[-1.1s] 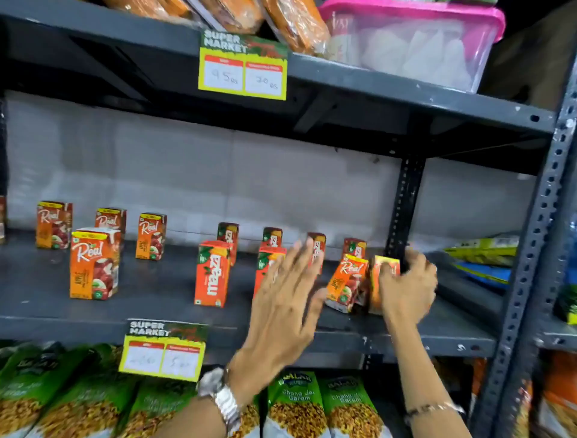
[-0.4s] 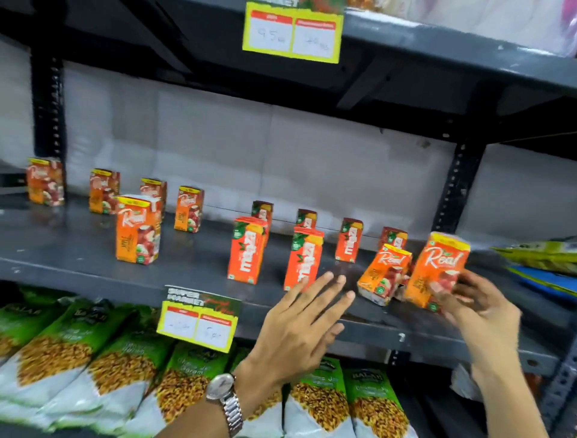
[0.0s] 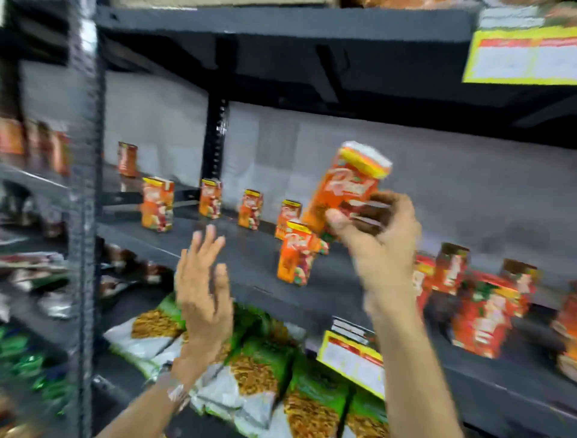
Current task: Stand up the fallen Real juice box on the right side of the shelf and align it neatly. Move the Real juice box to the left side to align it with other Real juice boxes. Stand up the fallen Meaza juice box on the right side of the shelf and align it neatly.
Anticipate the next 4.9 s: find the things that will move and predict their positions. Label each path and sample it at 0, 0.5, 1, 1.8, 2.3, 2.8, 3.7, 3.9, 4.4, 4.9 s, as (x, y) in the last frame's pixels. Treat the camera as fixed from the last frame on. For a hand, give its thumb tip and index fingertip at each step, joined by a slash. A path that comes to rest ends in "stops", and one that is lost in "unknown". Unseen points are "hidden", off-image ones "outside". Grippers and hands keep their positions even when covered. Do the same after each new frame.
orange Real apple juice box: (347, 190) (218, 220) (217, 219) (217, 219) (217, 219) (217, 219) (217, 219) (217, 219) hidden hidden
orange Real apple juice box: outside outside outside outside (492, 191) (243, 215) (245, 230) stops
red-orange Maaza juice box: hidden hidden hidden outside outside outside outside outside outside (575, 337)
left hand: (219, 260)/(220, 234) (180, 253)/(168, 229) (244, 249)/(234, 218) (520, 405)/(518, 367) (341, 296)/(342, 259) (205, 257)/(198, 233) (340, 280)/(336, 244) (509, 354)/(516, 310) (565, 418)/(561, 380) (536, 413)/(539, 372)
right hand: (326, 214)/(359, 198) (211, 226)/(237, 212) (275, 196)/(296, 166) outside (480, 218)/(513, 194) (240, 223)/(256, 213) (384, 190)/(409, 156) outside outside (569, 342)/outside

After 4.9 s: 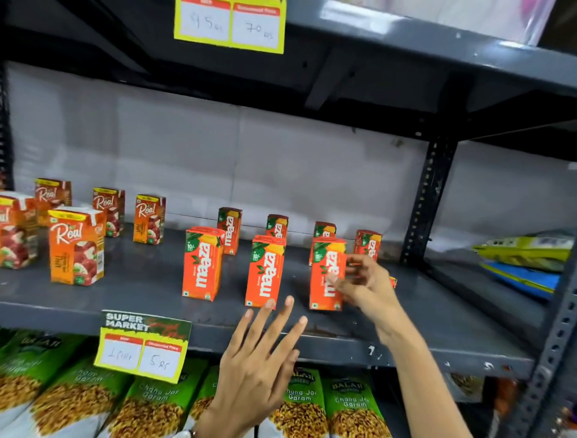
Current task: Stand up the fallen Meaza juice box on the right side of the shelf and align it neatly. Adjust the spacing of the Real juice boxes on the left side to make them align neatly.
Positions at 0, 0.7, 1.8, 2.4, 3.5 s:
red-orange Maaza juice box: (326, 275) (324, 280) (327, 278) (337, 280) hidden
red-orange Maaza juice box: (367, 290) (367, 290) (384, 287) (399, 289) hidden
left hand: (295, 345)/(301, 310) (294, 346)/(298, 309) (330, 300)/(308, 268) (337, 306)/(315, 263) outside
right hand: (327, 279)/(337, 259) (367, 277)/(381, 283) (370, 321)/(383, 282) (390, 327)/(411, 275) outside/(45, 222)

